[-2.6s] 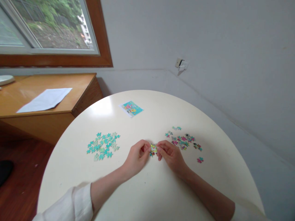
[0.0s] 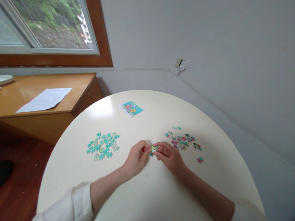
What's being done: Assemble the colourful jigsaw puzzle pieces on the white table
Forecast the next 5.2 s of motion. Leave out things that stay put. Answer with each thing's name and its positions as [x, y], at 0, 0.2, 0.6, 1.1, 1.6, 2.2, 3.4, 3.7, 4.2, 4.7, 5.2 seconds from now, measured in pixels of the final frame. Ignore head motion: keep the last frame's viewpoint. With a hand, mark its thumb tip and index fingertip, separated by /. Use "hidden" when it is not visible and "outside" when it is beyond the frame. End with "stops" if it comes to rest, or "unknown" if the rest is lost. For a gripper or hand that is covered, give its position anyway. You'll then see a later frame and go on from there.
yellow puzzle piece: [153, 147] [156, 146] [165, 137] [165, 141] stops
joined yellow and teal puzzle section: [152, 153] [152, 153] [152, 153] [152, 153] [152, 153] [152, 153] [152, 153] [152, 153] [152, 153] [152, 153] [159, 150]
left hand: [150, 149]/[148, 153] [150, 149]/[148, 153] [150, 149]/[148, 153] [151, 148]/[148, 152] [151, 148]/[148, 152] [151, 149]/[148, 152] [153, 148]/[148, 152] [153, 148]/[148, 152] [153, 148]/[149, 153] [153, 148]/[149, 153] [158, 161]/[163, 156]
right hand: [153, 152]/[154, 147] [155, 150]/[156, 145] [165, 139]/[166, 137] [166, 139]/[163, 139] [164, 141]/[164, 138] [164, 141]/[167, 140] [163, 141]/[168, 143] [166, 139]/[169, 142] [185, 132]/[181, 130] [182, 133]/[179, 134] [181, 135]/[175, 135]

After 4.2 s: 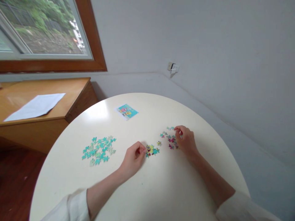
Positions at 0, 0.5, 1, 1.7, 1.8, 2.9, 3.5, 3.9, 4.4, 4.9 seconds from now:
left hand: [149, 149]/[144, 154] [148, 149]/[145, 154] [154, 161]/[158, 156] [148, 158]/[156, 154] [147, 157]/[154, 152] stops
right hand: [178, 131]/[174, 130] [176, 133]/[173, 134] [175, 135]/[170, 135] [171, 136]/[170, 136] [172, 135]/[171, 134] [172, 140]/[170, 139] [169, 141]/[170, 141] stops

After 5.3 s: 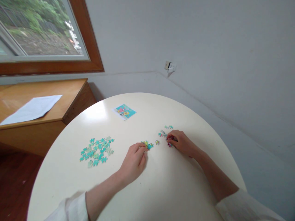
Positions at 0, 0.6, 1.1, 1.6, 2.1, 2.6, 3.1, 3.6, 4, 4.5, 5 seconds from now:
pink puzzle piece: [169, 138] [168, 139] [171, 133] [170, 131] [170, 132] [175, 131] [175, 130] [175, 131] [174, 132] [167, 139] [165, 152]
right hand: [168, 140]/[167, 141] [168, 139]/[167, 141] [171, 130]/[172, 132] [171, 130]/[170, 128] [169, 132]/[170, 129] [173, 129]/[172, 131] [171, 130]/[172, 131] [172, 129]/[172, 131] [172, 129]/[172, 130] [167, 136]/[167, 140] [162, 152]/[166, 153]

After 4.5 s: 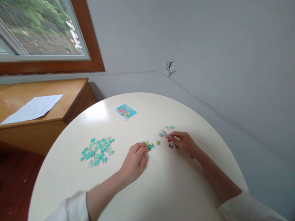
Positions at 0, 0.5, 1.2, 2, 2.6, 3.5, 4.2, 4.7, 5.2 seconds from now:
pink puzzle piece: [169, 139] [166, 153] [165, 153] [165, 152] [159, 155] [156, 157] [156, 156] [157, 159] [155, 161]
pink and teal puzzle piece: hidden hidden hidden hidden [171, 146] [170, 147] [169, 148] [168, 147] [160, 146]
left hand: [143, 154]/[150, 152] [143, 154]/[150, 152] [143, 155]/[150, 153] [143, 154]/[150, 153] [147, 159]/[155, 156] [153, 163]/[160, 161] [152, 166]/[160, 161] [155, 175]/[160, 162] [154, 180]/[158, 165]
right hand: [168, 137]/[168, 141] [163, 153]/[167, 154] [162, 151]/[165, 152] [163, 151]/[168, 149] [169, 136]/[174, 143] [169, 147]/[165, 148] [168, 148]/[169, 145] [167, 148]/[168, 147] [159, 147]/[160, 147]

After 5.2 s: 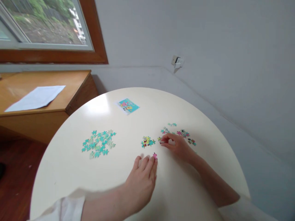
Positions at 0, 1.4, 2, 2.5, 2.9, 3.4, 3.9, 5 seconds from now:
pink and teal puzzle piece: [162, 142] [152, 150] stops
right hand: [161, 143]/[162, 143] [153, 148]/[152, 150] [152, 148]/[152, 150] [151, 150]/[152, 152] [151, 150]/[152, 152] [152, 150]/[152, 152] [153, 150]/[153, 148] [157, 147]/[154, 150]

